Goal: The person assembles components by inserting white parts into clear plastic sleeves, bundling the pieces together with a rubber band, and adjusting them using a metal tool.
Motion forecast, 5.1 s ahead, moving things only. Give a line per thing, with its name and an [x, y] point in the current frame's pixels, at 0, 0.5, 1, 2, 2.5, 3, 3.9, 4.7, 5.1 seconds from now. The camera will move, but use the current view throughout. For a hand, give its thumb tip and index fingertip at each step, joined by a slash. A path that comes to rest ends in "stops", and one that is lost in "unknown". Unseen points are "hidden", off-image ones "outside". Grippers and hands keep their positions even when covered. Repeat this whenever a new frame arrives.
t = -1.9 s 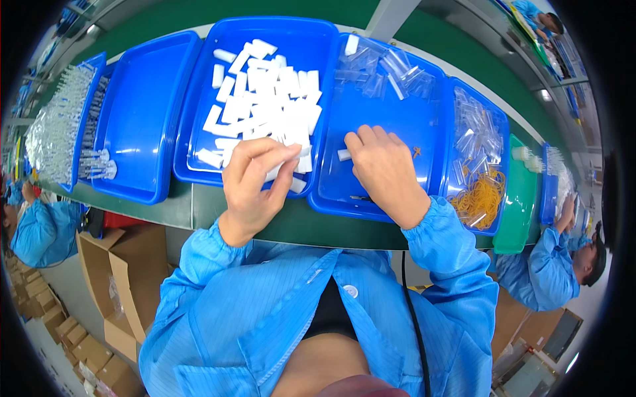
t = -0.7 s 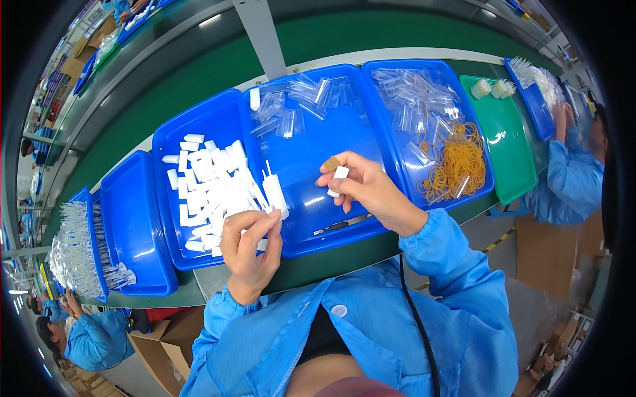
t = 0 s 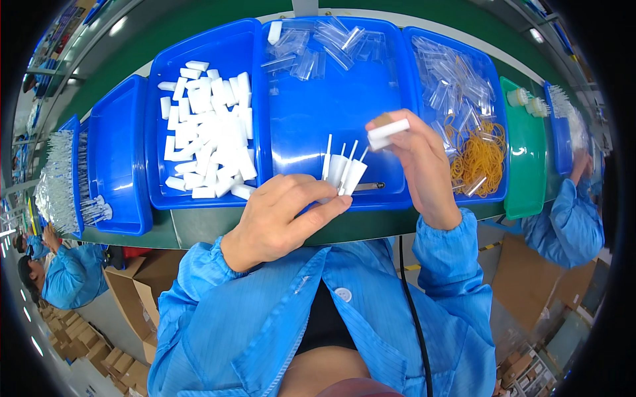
pronged holder with bundle of white parts: [343, 175] [332, 162] [262, 149] [284, 150] [324, 169] [322, 173] [267, 152] [203, 158] [229, 167]
white wedge part: [388, 131] [341, 160] hidden hidden hidden hidden hidden hidden hidden
white wedge part: [274, 32] [274, 32] [274, 32] [285, 167] [343, 123] [345, 126] [264, 156] hidden hidden
white wedge part: hidden hidden hidden hidden hidden hidden hidden [219, 122] [237, 98]
left hand: [326, 208]/[344, 199] [315, 196]/[331, 182] [266, 181]/[245, 167] [286, 180]/[278, 168] [316, 210]/[331, 191] [313, 211]/[329, 194] [271, 186]/[258, 175] [213, 181]/[200, 171] [232, 206]/[231, 187]
right hand: [394, 132]/[375, 120] [359, 157]/[330, 133] [288, 84]/[278, 66] [314, 176]/[290, 160] [348, 112]/[347, 93] [351, 120]/[353, 99] [283, 153]/[276, 138] [242, 127]/[224, 125] [234, 95]/[227, 76]

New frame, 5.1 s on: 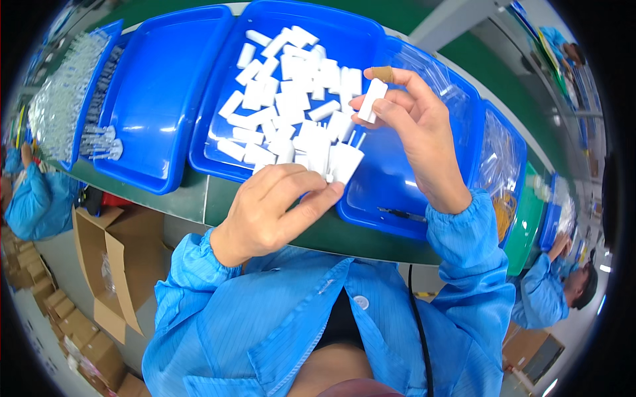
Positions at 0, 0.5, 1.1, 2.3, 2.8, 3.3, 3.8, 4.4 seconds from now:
pronged holder with bundle of white parts: [333, 162] [375, 173] [415, 185] [421, 152] [434, 171] [427, 178] [432, 203] [429, 194]
white wedge part: [373, 100] [386, 171] hidden hidden hidden hidden hidden hidden
left hand: [315, 202]/[334, 184] [344, 206]/[372, 196] [387, 202]/[395, 168] [396, 142]/[410, 154] [406, 172]/[404, 152] [408, 192]/[401, 155] [422, 207]/[422, 188] [419, 207]/[428, 191]
right hand: [376, 98]/[370, 73] [398, 176]/[401, 157] [439, 175]/[435, 155] [526, 350]/[526, 343] [454, 194]/[474, 169] [434, 193]/[453, 172] [429, 217]/[449, 196] [480, 200]/[490, 189]

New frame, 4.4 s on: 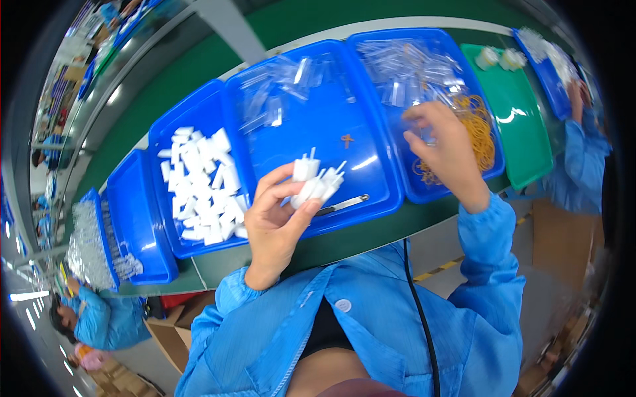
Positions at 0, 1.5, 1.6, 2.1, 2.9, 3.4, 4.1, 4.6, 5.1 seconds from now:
pronged holder with bundle of white parts: [315, 185] [310, 188] [312, 188] [311, 192] [322, 206] [318, 182] [327, 170] [325, 172] [307, 177]
clear plastic sleeve: [417, 134] [336, 162] [339, 162] [334, 176] [333, 205] hidden hidden hidden hidden
clear plastic sleeve: hidden [434, 177] [434, 177] [434, 177] [434, 177] [433, 170] [433, 144] [360, 152] [328, 150]
left hand: [316, 202]/[309, 184] [317, 201]/[309, 185] [319, 201]/[312, 185] [317, 207]/[311, 184] [298, 220]/[296, 198] [307, 192]/[297, 168] [327, 190]/[329, 169] [328, 195]/[319, 176] [308, 191]/[304, 175]
right hand: [410, 135]/[408, 116] [316, 179]/[339, 158] [318, 178]/[339, 159] [326, 180]/[336, 164] [325, 228]/[340, 197] [432, 182]/[433, 171] [442, 155]/[429, 130] [369, 144]/[368, 121] [331, 158]/[340, 132]

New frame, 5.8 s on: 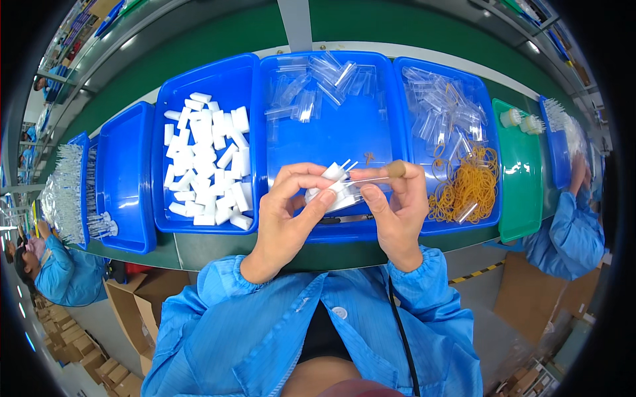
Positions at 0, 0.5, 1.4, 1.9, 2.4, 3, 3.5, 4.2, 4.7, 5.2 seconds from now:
pronged holder with bundle of white parts: [335, 188] [340, 190] [352, 207] [336, 202] [337, 204] [337, 193] [336, 196] [352, 203] [340, 209] [331, 184]
clear plastic sleeve: [369, 182] [368, 188] [368, 211] hidden hidden hidden hidden hidden hidden hidden
clear plastic sleeve: [467, 211] [467, 211] [467, 211] [470, 210] [472, 208] [379, 173] [368, 189] [377, 185] [354, 206] hidden
left hand: [330, 195]/[332, 184] [341, 209]/[342, 186] [332, 219]/[336, 193] [324, 207]/[325, 194] [327, 210]/[328, 198] [332, 211]/[333, 194] [333, 202]/[336, 187] [332, 215]/[336, 192] [328, 220]/[327, 193] [326, 202]/[328, 187]
right hand: [359, 189]/[381, 169] [372, 187]/[384, 169] [368, 222]/[381, 194] [435, 212]/[443, 199] [461, 212]/[478, 201] [377, 180]/[397, 158] [356, 198]/[384, 181] [379, 188]/[387, 176] [358, 213]/[367, 194] [433, 122]/[443, 115]

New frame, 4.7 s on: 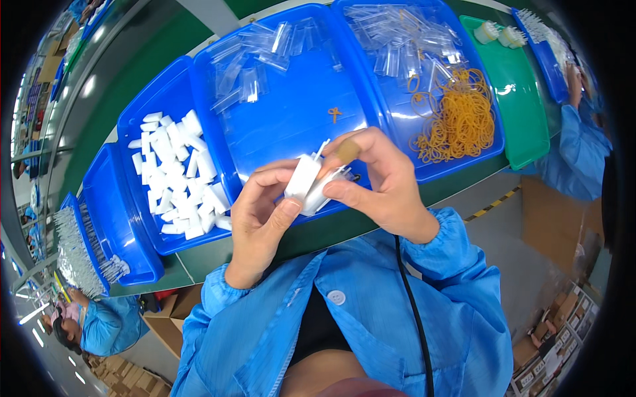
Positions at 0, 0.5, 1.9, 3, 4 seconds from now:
pronged holder with bundle of white parts: [311, 185] [301, 158] [300, 162] [302, 178] [306, 181]
clear plastic sleeve: [392, 63] [392, 56] [365, 122] [329, 171] [330, 173]
left hand: [301, 201]/[294, 171] [303, 178]/[298, 163] [302, 181]/[300, 161] [304, 186]/[301, 170] [299, 202]/[287, 166]
right hand: [331, 185]/[336, 159] [398, 56]/[408, 45] [368, 122]/[365, 92] [331, 176]/[336, 149] [327, 184]/[328, 160]

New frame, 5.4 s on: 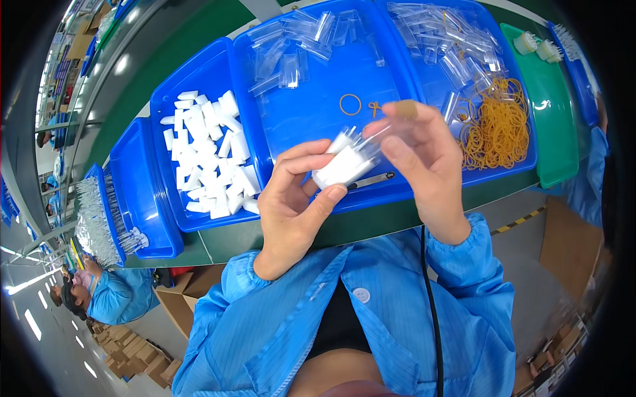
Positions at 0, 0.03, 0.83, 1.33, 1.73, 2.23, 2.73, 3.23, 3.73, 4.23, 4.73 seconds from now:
pronged holder with bundle of white parts: [344, 163] [343, 163] [339, 172] [354, 165] [347, 172] [340, 173] [294, 167] [293, 174] [326, 189] [352, 206] [360, 198]
clear plastic sleeve: [381, 137] [379, 138] [372, 157] [382, 145] [364, 165] hidden hidden hidden hidden hidden hidden
yellow rubber band: [350, 104] [350, 104] [350, 104] [350, 104] [350, 104] [350, 104] [345, 107] [331, 183] [346, 183] [368, 141] [354, 203]
left hand: [342, 188]/[330, 156] [341, 188]/[329, 156] [342, 179]/[338, 163] [332, 191]/[326, 156] [344, 206]/[323, 157] [345, 194]/[345, 151] [334, 172]/[324, 157] [341, 175]/[323, 164] [357, 212]/[343, 186] [383, 207]/[370, 177] [362, 200]/[327, 111]
right hand: [393, 134]/[393, 101] [385, 142]/[387, 109] [370, 166]/[375, 137] [391, 140]/[385, 117] [369, 164]/[368, 138] [360, 194]/[356, 145] [361, 131]/[359, 108] [354, 176]/[356, 159] [350, 214]/[347, 159] [361, 151]/[360, 95] [354, 213]/[350, 184]

